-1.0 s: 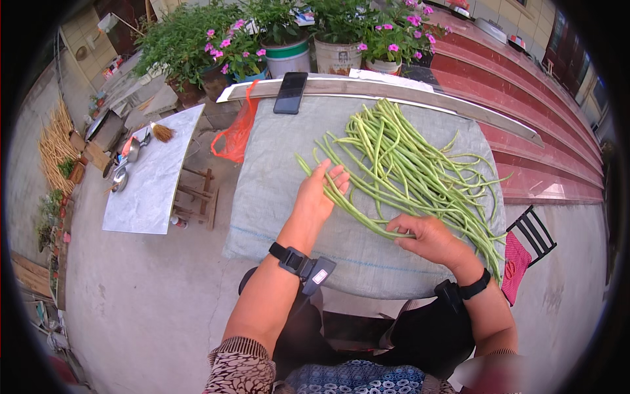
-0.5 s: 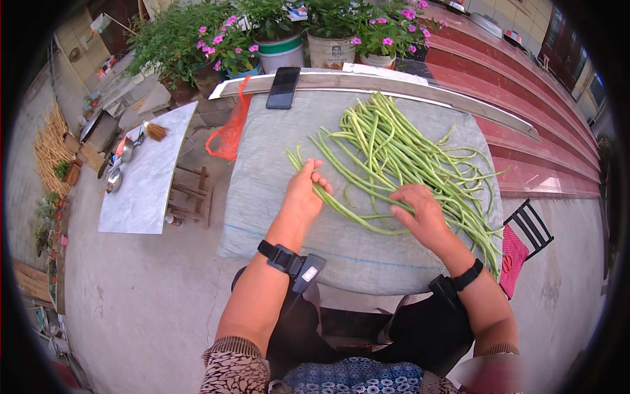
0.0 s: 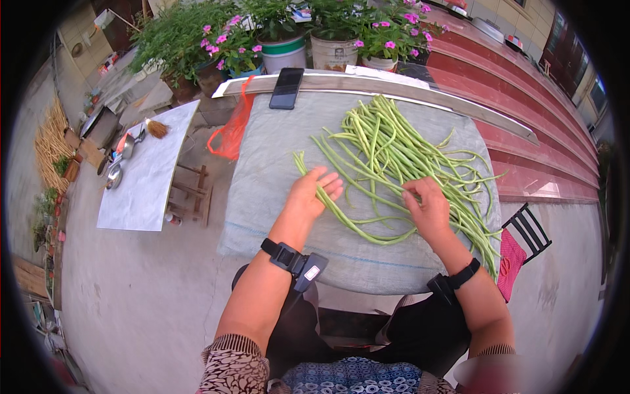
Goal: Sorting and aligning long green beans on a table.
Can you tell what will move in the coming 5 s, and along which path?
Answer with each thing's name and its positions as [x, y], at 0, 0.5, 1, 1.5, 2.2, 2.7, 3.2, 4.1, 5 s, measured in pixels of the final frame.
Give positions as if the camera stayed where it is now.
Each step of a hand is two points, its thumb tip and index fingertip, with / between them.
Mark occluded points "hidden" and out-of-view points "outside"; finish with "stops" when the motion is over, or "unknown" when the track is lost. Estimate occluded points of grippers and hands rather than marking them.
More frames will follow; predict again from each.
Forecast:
bunch of long green beans: [340, 214] [341, 211] [340, 212] [341, 212] [340, 213] [341, 213] [342, 217] [352, 203] [363, 205]
long green bean: [352, 183] [348, 211] hidden hidden hidden hidden hidden hidden hidden
long green bean: [357, 173] [357, 173] [353, 184] [351, 198] hidden hidden hidden hidden hidden
long green bean: hidden [365, 167] [365, 167] [365, 167] [367, 169] [358, 192] [348, 213] hidden hidden
left hand: [320, 167]/[325, 168] [314, 165]/[325, 165] [313, 161]/[324, 163] [308, 167]/[317, 170] [311, 162]/[322, 164] [311, 166]/[316, 167] [314, 169]/[323, 169] [323, 155]/[332, 157] [344, 159]/[352, 160]
right hand: [405, 197]/[407, 190] [398, 236]/[395, 230] [395, 214]/[396, 203] [397, 225]/[396, 216] [400, 212]/[400, 201] [406, 217]/[399, 206] [404, 237]/[395, 227] [386, 186]/[381, 163] [387, 185]/[383, 181]

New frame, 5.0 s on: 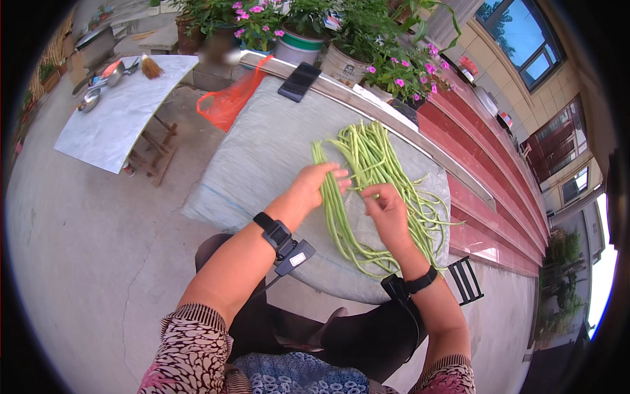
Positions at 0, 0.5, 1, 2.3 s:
long green bean: [359, 192] [346, 199] hidden hidden
right hand: [368, 200]/[366, 195] [351, 209]/[349, 202] [362, 173]/[364, 165] [343, 199]/[343, 187]

